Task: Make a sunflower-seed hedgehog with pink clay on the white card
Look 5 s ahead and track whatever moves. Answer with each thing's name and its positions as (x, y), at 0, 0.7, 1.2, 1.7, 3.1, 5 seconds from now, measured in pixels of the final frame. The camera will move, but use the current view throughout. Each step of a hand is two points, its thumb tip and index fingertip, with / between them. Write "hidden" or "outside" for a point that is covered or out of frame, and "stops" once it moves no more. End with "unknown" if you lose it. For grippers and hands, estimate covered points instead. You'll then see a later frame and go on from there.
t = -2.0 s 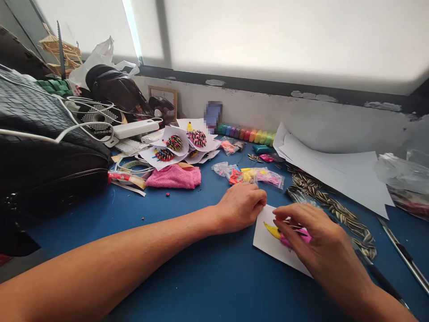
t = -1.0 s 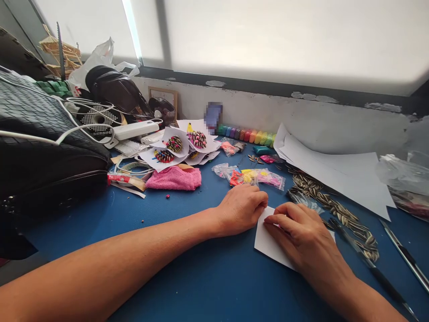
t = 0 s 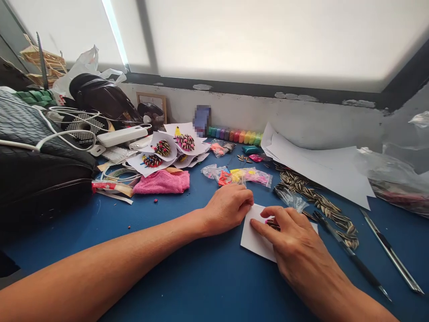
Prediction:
left hand: (246, 204)/(249, 209) (247, 202)/(251, 208) (304, 241)/(307, 240) (280, 238)/(288, 239) (296, 281)/(313, 265) (262, 247)/(264, 256)
right hand: (276, 229)/(252, 224) (311, 229)/(288, 215) (306, 253)/(303, 243) (311, 244)/(300, 241) (300, 258)/(296, 250) (294, 259)/(287, 255)

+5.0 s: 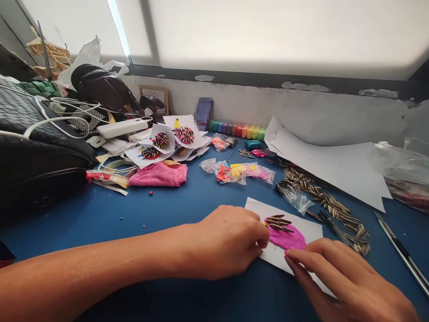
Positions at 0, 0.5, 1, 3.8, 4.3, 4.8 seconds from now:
small red clay piece: (286, 252) (271, 244) hidden hidden hidden hidden
right hand: (294, 262)/(286, 256) (282, 254)/(277, 252) (280, 252)/(276, 250) unknown

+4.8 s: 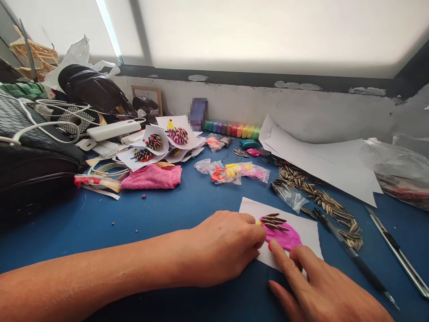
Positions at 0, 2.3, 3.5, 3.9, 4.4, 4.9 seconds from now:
clear bag of red clay: (223, 174) (292, 239) (295, 238) (290, 237) (291, 242) (292, 240)
left hand: (256, 248)/(252, 257) (288, 248)/(286, 229) (291, 250)/(292, 218) (288, 247)/(291, 224) (289, 249)/(298, 233) (291, 249)/(291, 234)

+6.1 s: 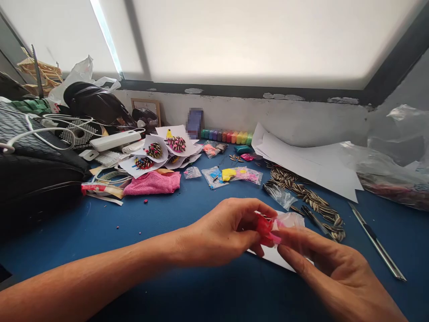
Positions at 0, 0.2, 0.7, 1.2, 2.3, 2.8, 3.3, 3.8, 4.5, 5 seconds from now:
clear bag of red clay: (277, 228) (276, 229) (276, 229) (275, 229) (275, 233) (274, 240) (279, 236) (275, 228) (273, 222) (268, 209)
left hand: (273, 240)/(287, 224) (275, 246)/(285, 227) (280, 228)/(277, 233) (275, 221)/(267, 229) (271, 221)/(267, 227) (279, 229)/(272, 236) (304, 253)/(274, 239) (274, 249)/(275, 235) (269, 239)/(265, 225) (260, 222)/(255, 213)
right hand: (275, 246)/(264, 232) (276, 242)/(264, 228) (284, 244)/(275, 231) (274, 246)/(266, 231) (268, 255)/(259, 247) (268, 253)/(259, 256) (273, 250)/(275, 264) (270, 249)/(267, 242) (303, 232)/(295, 224) (301, 225)/(303, 232)

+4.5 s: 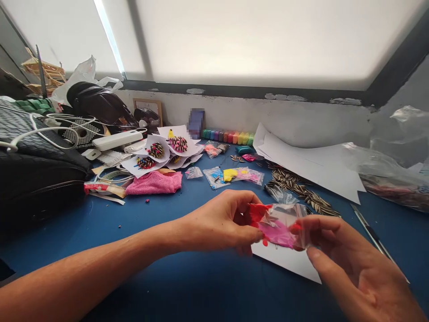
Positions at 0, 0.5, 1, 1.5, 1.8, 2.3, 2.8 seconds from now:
clear bag of red clay: (276, 223) (271, 210) (233, 173) (228, 179) stops
small red clay piece: hidden (314, 226) (304, 227) (301, 225) (300, 222) hidden hidden
left hand: (272, 240)/(267, 226) (262, 223)/(257, 213) (231, 179)/(228, 178) (226, 179)/(232, 167) (258, 218)/(263, 213) (301, 260)/(331, 259) (327, 256)/(294, 265)
right hand: (305, 234)/(297, 225) (303, 226)/(305, 234) (308, 224)/(307, 242) (304, 226)/(296, 234) (304, 228)/(292, 226) (301, 239)/(301, 231) (286, 256)/(291, 262)

